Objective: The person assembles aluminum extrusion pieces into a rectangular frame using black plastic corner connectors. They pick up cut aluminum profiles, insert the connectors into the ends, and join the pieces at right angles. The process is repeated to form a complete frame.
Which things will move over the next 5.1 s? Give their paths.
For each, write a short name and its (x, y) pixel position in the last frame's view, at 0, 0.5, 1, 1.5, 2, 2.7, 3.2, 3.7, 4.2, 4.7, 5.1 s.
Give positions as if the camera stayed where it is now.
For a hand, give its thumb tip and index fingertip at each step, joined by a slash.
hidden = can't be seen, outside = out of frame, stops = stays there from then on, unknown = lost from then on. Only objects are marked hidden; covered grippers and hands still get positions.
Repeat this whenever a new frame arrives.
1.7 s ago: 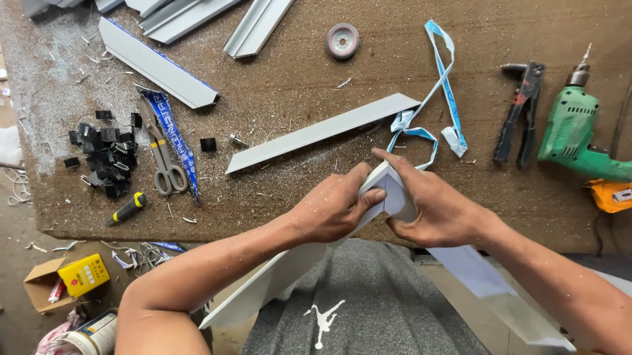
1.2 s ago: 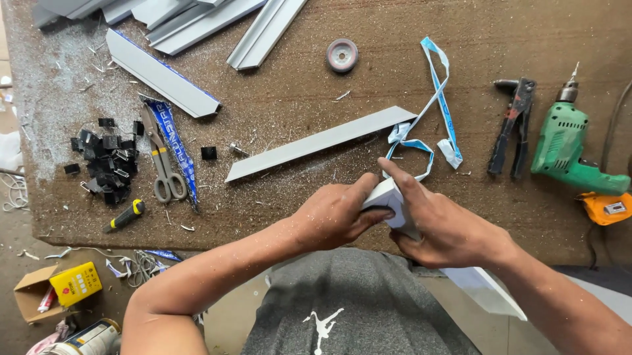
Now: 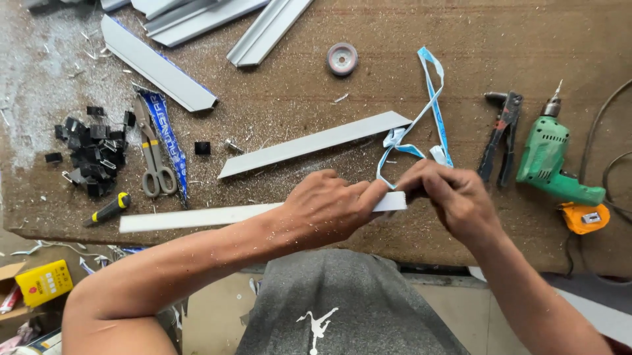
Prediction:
grey mitred aluminum profile: (252, 215) (277, 260) (279, 265) (265, 270) (278, 267) (277, 267) (267, 258) (280, 249) (283, 253) stops
grey mitred aluminum profile: (420, 207) (442, 278) (444, 277) (454, 279) (458, 283) (459, 281) (436, 280) (453, 270) (456, 275) (458, 281) (454, 281)
left hand: (368, 202)/(366, 202) (376, 204)/(362, 194) (372, 210)/(364, 199) (375, 212)/(364, 198) (384, 207)/(379, 189) (384, 203)/(371, 198) (377, 180)/(366, 185) (381, 186)/(388, 174) (381, 194)/(386, 182) (368, 188)/(372, 182) (380, 195)/(387, 179)
right hand: (417, 188)/(397, 187) (373, 222)/(375, 206) (378, 222)/(376, 212) (378, 233)/(380, 208) (378, 235)/(363, 176) (384, 228)/(373, 193) (366, 230)/(360, 196) (382, 222)/(371, 188) (388, 226)/(376, 181) (388, 237)/(373, 187) (378, 234)/(364, 181)

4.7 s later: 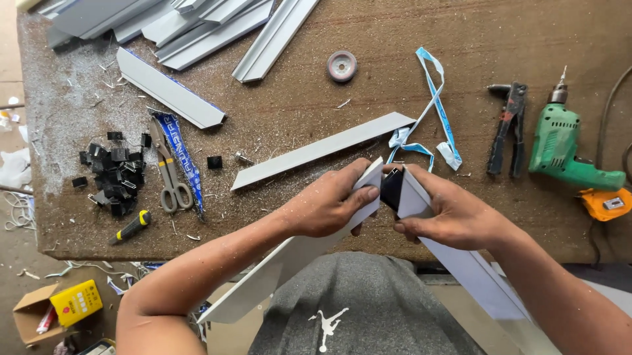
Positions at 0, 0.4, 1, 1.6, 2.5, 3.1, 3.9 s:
grey mitred aluminum profile: (294, 254) (296, 254) (294, 256) (288, 258) (305, 242) (313, 235) (285, 176)
grey mitred aluminum profile: (469, 271) (465, 272) (465, 271) (462, 265) (477, 258) (473, 258) (416, 227)
left hand: (372, 186)/(377, 180) (384, 191)/(391, 176) (381, 190)/(382, 182) (393, 200)/(386, 185) (396, 158)/(384, 168) (402, 160)/(380, 185) (404, 220)/(382, 193)
right hand: (396, 232)/(378, 184) (386, 230)/(369, 179) (382, 226)/(373, 193) (389, 223)/(374, 187) (389, 215)/(378, 135) (392, 212)/(389, 133) (411, 236)/(433, 132)

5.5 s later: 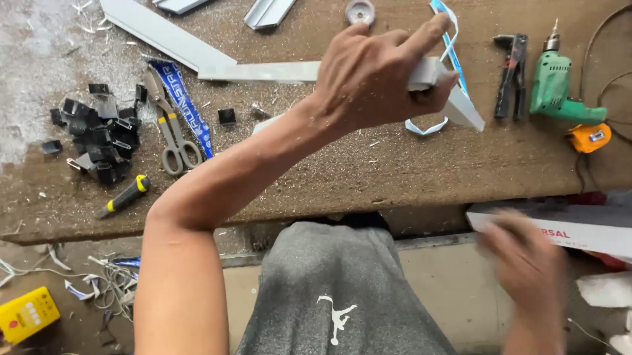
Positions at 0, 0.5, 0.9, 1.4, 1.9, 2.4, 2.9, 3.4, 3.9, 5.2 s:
grey mitred aluminum profile: (306, 71) (236, 129) (299, 111) (356, 91) (365, 108) (353, 139) (312, 138) (247, 57) (220, 75) (213, 31)
grey mitred aluminum profile: (459, 104) (331, 12) outside outside outside (369, 3) (362, 86) (429, 86) (406, 10) (507, 151)
grey mitred aluminum profile: (272, 123) (343, 96) (419, 10) outside outside (436, 54) (399, 44) (399, 44) (399, 44) (373, 128)
black plastic corner connector: hidden hidden hidden hidden hidden hidden hidden (369, 47) outside (445, 84)
light blue and white film strip: (449, 69) (449, 69) (482, 94) stops
left hand: (450, 71)/(445, 16) (161, 11)/(188, 35) (205, 13)/(221, 28) outside (259, 15)/(276, 22) (271, 36)/(289, 49) (341, 53)/(332, 76) (289, 40)/(293, 60) (291, 67)/(271, 70) (405, 134)/(386, 106)
right hand: (522, 251)/(519, 245) (365, 106)/(357, 78) (460, 60)/(470, 41) (464, 46)/(470, 48) (499, 41)/(480, 56) (413, 88)/(425, 85) (361, 111)/(364, 46) (392, 83)/(398, 54) (400, 25)/(405, 3) (465, 104)/(457, 79)

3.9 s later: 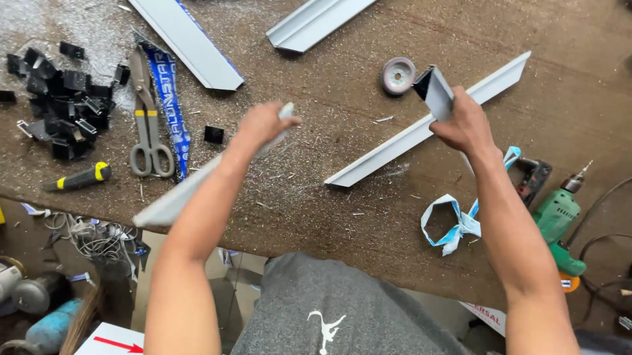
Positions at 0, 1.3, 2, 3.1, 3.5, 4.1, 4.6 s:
grey mitred aluminum profile: (202, 177) (209, 121) stops
grey mitred aluminum profile: (446, 113) (469, 344) outside outside outside outside outside
grey mitred aluminum profile: (427, 124) (357, 248) outside outside outside (384, 337) (419, 275)
black plastic corner connector: (423, 84) (443, 251) hidden hidden (477, 329) (509, 341) (482, 320)
left hand: (302, 124)/(281, 117) (384, 277)/(377, 240) outside/(417, 308) outside/(462, 333) (465, 351)/(440, 328) outside (475, 335)/(478, 320)
right hand: (433, 126)/(450, 103) (451, 284)/(457, 249) (471, 346)/(470, 290) outside/(445, 308) outside/(479, 304) outside/(490, 309) (494, 340)/(510, 292)

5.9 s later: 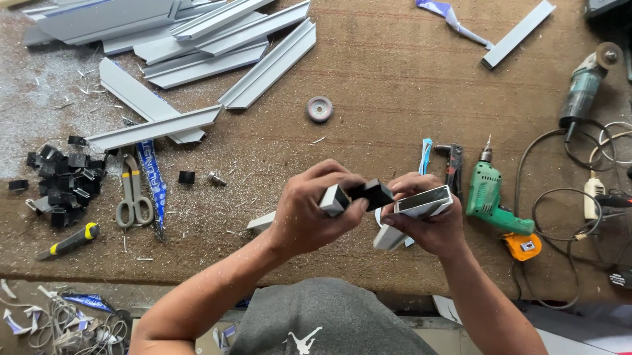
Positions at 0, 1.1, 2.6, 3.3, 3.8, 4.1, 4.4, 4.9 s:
grey mitred aluminum profile: (403, 225) (412, 249) (430, 267) (418, 270) (439, 274) (439, 274) (448, 279) (458, 283)
grey mitred aluminum profile: (296, 212) (297, 208) (295, 221) (295, 219) (307, 215) (294, 248) (286, 255) (278, 267)
black plastic corner connector: (373, 194) (386, 196) (389, 211) (393, 203) (417, 189) (413, 193) (399, 201) (391, 202)
left hand: (362, 202)/(366, 187) (371, 200)/(378, 182) (383, 222)/(387, 202) (385, 218)/(386, 203) (360, 194)/(357, 166) (366, 199)/(354, 197) (369, 221)/(356, 204) (370, 226)/(371, 198)
right hand: (381, 219)/(396, 193) (376, 234)/(374, 210) (382, 249)/(375, 223) (379, 247)/(377, 235) (427, 238)/(399, 180) (422, 223)/(408, 194) (407, 232)/(406, 201) (396, 229)/(384, 185)

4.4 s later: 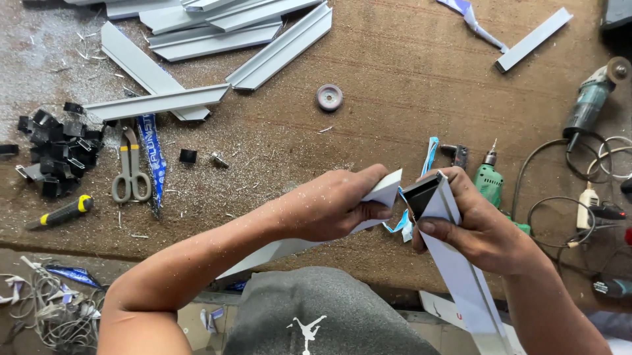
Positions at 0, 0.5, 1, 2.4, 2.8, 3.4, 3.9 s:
grey mitred aluminum profile: (464, 276) (471, 281) (462, 285) (441, 280) (446, 285) (368, 158) (330, 171)
grey mitred aluminum profile: (301, 242) (291, 253) (283, 270) (278, 265) (279, 258) (263, 233) (270, 240)
black plastic corner connector: (419, 196) (409, 196) hidden hidden hidden hidden (350, 232)
left hand: (389, 213)/(376, 196) (387, 219)/(389, 191) (393, 208)/(387, 192) (385, 207)/(371, 189) (381, 207)/(371, 195) (340, 244)/(367, 213) (332, 245)/(332, 213)
right hand: (425, 228)/(425, 196) (412, 223)/(403, 179) (394, 241)/(374, 174) (378, 235)/(356, 195) (383, 240)/(380, 164) (375, 203)/(364, 185) (360, 209)/(357, 200)

